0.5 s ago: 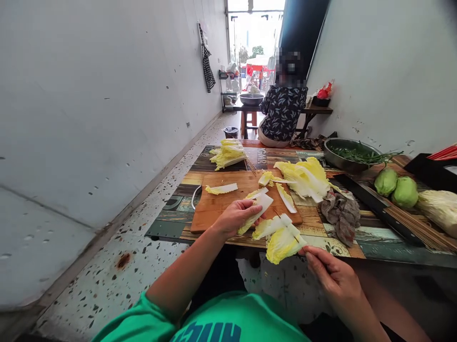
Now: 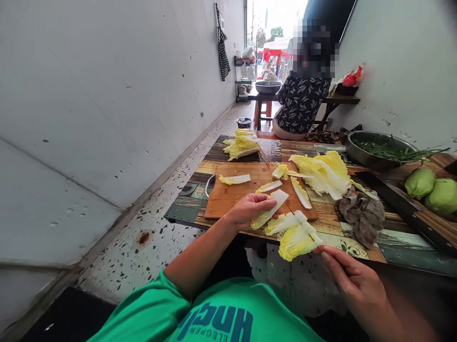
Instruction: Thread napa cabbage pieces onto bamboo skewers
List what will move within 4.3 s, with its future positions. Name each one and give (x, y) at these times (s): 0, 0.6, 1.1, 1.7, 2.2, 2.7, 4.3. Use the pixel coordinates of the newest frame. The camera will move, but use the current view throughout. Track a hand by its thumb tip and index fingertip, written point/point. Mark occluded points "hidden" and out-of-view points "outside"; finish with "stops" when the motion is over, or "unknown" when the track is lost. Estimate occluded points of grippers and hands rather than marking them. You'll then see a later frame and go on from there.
narrow white napa cabbage piece: (271, 208) (272, 209) (272, 208) (276, 209) (281, 209) (281, 209) (252, 217)
left hand: (278, 202)/(276, 210) (280, 206)/(277, 212) (281, 206)/(277, 213) (288, 210)/(283, 216) (293, 212)/(283, 222) (289, 211)/(290, 209) (262, 218)/(259, 220)

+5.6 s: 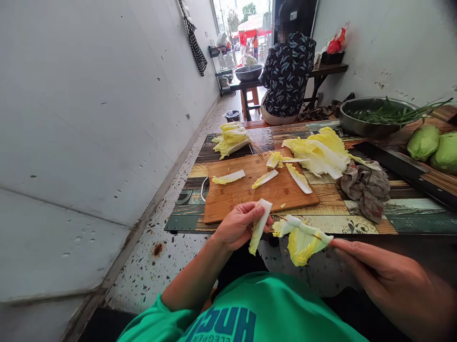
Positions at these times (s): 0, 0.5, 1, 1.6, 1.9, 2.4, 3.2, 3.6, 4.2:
bamboo skewer with cabbage leaves: (303, 238) (303, 240) (306, 239) (310, 246) (308, 249) (304, 244) (301, 237) (309, 196) (283, 190)
narrow white napa cabbage piece: (260, 223) (260, 223) (262, 222) (267, 221) (268, 222) (270, 221) (272, 220) (291, 175) (262, 163)
left hand: (266, 206)/(265, 215) (269, 208)/(270, 212) (271, 209)/(274, 215) (278, 214)/(281, 221) (278, 216)/(281, 224) (281, 216)/(281, 216) (283, 211)/(281, 215) (263, 196)/(262, 185) (264, 202)/(263, 178)
right hand: (343, 251)/(326, 243) (342, 252)/(325, 245) (347, 253)/(332, 245) (345, 260)/(332, 251) (342, 262)/(330, 254) (334, 256)/(322, 249) (331, 248)/(318, 243) (336, 215)/(321, 217) (304, 231)/(300, 223)

